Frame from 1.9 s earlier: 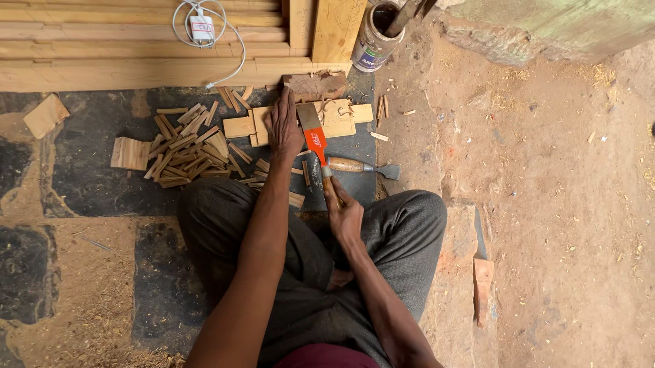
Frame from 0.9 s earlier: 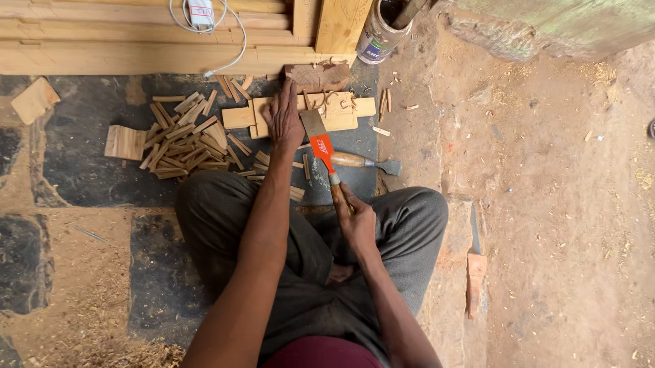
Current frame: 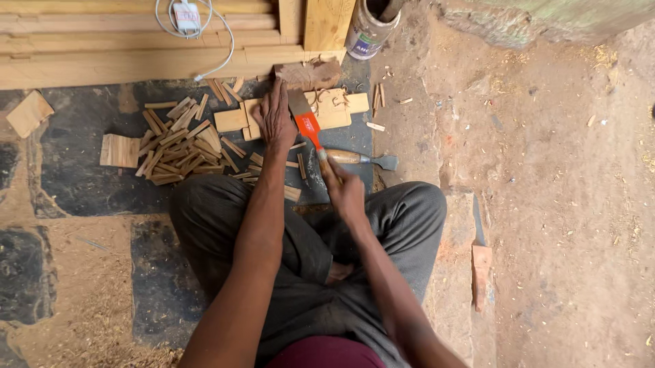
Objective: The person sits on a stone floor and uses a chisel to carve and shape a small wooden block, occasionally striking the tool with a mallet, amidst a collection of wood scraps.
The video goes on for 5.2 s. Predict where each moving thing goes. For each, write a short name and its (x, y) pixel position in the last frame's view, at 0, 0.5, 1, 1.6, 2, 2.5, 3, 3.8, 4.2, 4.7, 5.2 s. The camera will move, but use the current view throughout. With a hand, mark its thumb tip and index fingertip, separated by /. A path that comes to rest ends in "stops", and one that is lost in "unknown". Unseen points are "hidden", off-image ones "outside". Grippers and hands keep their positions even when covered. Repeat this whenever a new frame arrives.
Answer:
orange chisel with wooden handle: (316, 143) (317, 144) (330, 148) (338, 150) (332, 148) (325, 149) (325, 149) (339, 143) (338, 144) stops
small wooden peg: hidden hidden hidden (301, 103) (311, 95) (328, 100) (386, 98) stops
small wooden peg: hidden hidden hidden hidden hidden hidden hidden hidden hidden (286, 123) (283, 85)
left hand: (281, 111)/(281, 76) (282, 112)/(280, 77) (301, 116)/(281, 77) (290, 74)/(298, 81) (316, 99)/(319, 89) (328, 101)/(328, 106) (334, 120)/(333, 111) (259, 143)/(256, 148) (257, 146)/(254, 152) (288, 132)/(284, 130) (279, 91)/(286, 80)
right hand: (326, 176)/(331, 163) (326, 173)/(330, 159) (338, 178)/(340, 162) (333, 178)/(344, 163) (326, 173)/(337, 159) (314, 173)/(329, 160) (313, 173)/(329, 160) (323, 171)/(332, 161) (322, 172)/(333, 160) (319, 172)/(328, 164) (321, 177)/(330, 169)

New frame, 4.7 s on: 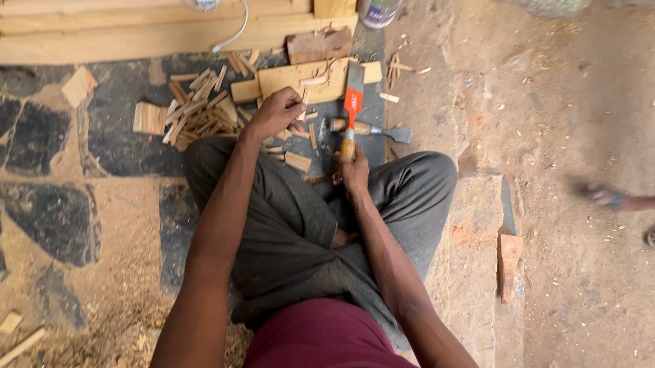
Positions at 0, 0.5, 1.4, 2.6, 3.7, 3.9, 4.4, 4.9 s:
orange chisel with wooden handle: (351, 121) (354, 125) (358, 126) (342, 136) (361, 133) (357, 132) stops
small wooden peg: (304, 99) (301, 61) hidden hidden hidden (310, 65) (318, 67) (307, 67)
left hand: (306, 107)/(302, 106) (298, 68)/(305, 56) (322, 93)/(304, 64) (316, 92)/(304, 54) (323, 80)/(327, 64) (309, 60)/(313, 61) (317, 74)/(315, 63) (305, 78)/(305, 61)
right hand: (335, 148)/(345, 141) (338, 154)/(347, 146) (349, 171)/(367, 149) (350, 168)/(357, 155) (356, 164)/(369, 150) (352, 163)/(367, 148) stops

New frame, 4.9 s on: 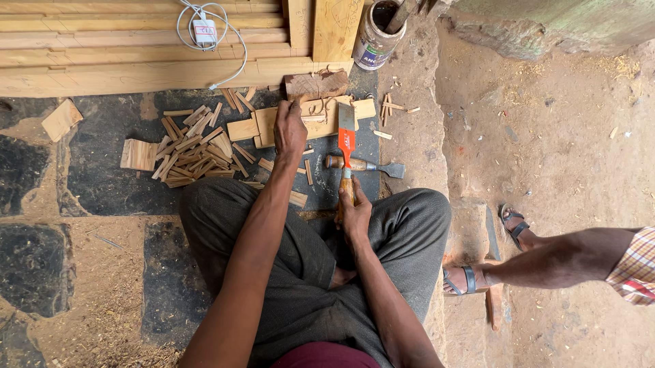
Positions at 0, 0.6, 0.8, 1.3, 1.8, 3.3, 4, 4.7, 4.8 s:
orange chisel with wooden handle: (347, 162) (350, 163) (343, 162) (338, 178) (332, 164) (347, 162) (338, 175) (331, 158) (332, 163)
small wooden peg: (299, 100) (308, 106) (310, 109) (315, 108) (315, 108) (310, 106) (316, 109) hidden hidden
left hand: (297, 110)/(297, 95) (313, 125)/(307, 104) (316, 126)/(295, 87) (313, 129)/(301, 91) (308, 128)/(299, 91) (315, 124)/(317, 109) (307, 124)/(297, 89) (302, 121)/(297, 91) (302, 122)/(297, 93)
right hand: (342, 190)/(355, 177) (344, 200)/(359, 178) (339, 204)/(353, 180) (344, 215)/(351, 201) (339, 199)/(345, 188) (337, 197)/(355, 176) (345, 211)/(351, 196) (341, 196)/(347, 182) (340, 196)/(347, 183)

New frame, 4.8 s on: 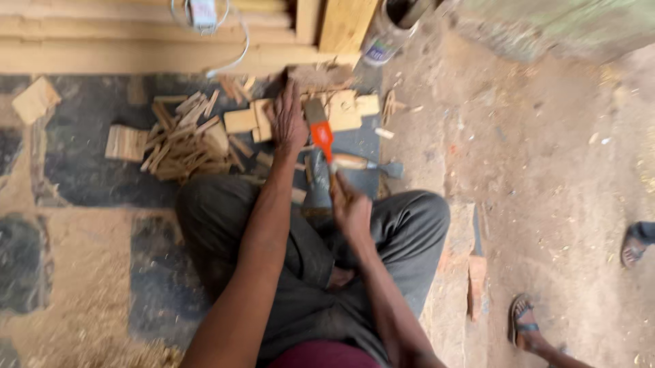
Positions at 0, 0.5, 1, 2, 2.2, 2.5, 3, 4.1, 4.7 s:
orange chisel with wooden handle: (329, 156) (326, 154) (350, 154) (332, 170) (333, 171) (329, 165) (328, 153) (349, 151) (350, 153)
left hand: (298, 112)/(294, 81) (295, 112)/(295, 75) (310, 109)/(309, 93) (300, 114)/(294, 77) (296, 116)/(296, 79) (293, 115)/(294, 76) (294, 117)/(294, 80) (314, 117)/(301, 83) (318, 114)/(308, 98)
right hand: (336, 191)/(343, 178) (331, 183)/(338, 167) (347, 186)/(356, 171) (338, 207)/(345, 192) (340, 208)/(343, 197) (333, 199)/(338, 184) (336, 189)/(340, 176) (347, 182)/(355, 165) (345, 182)/(356, 168)

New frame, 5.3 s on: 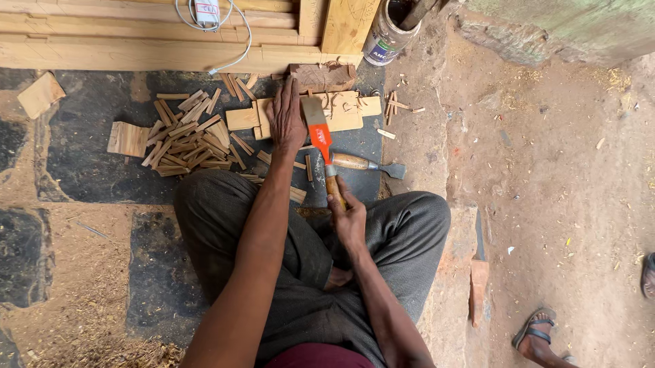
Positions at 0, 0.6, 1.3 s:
right hand: (330, 198)/(339, 179) (337, 192)/(343, 179) (329, 175)/(337, 157)

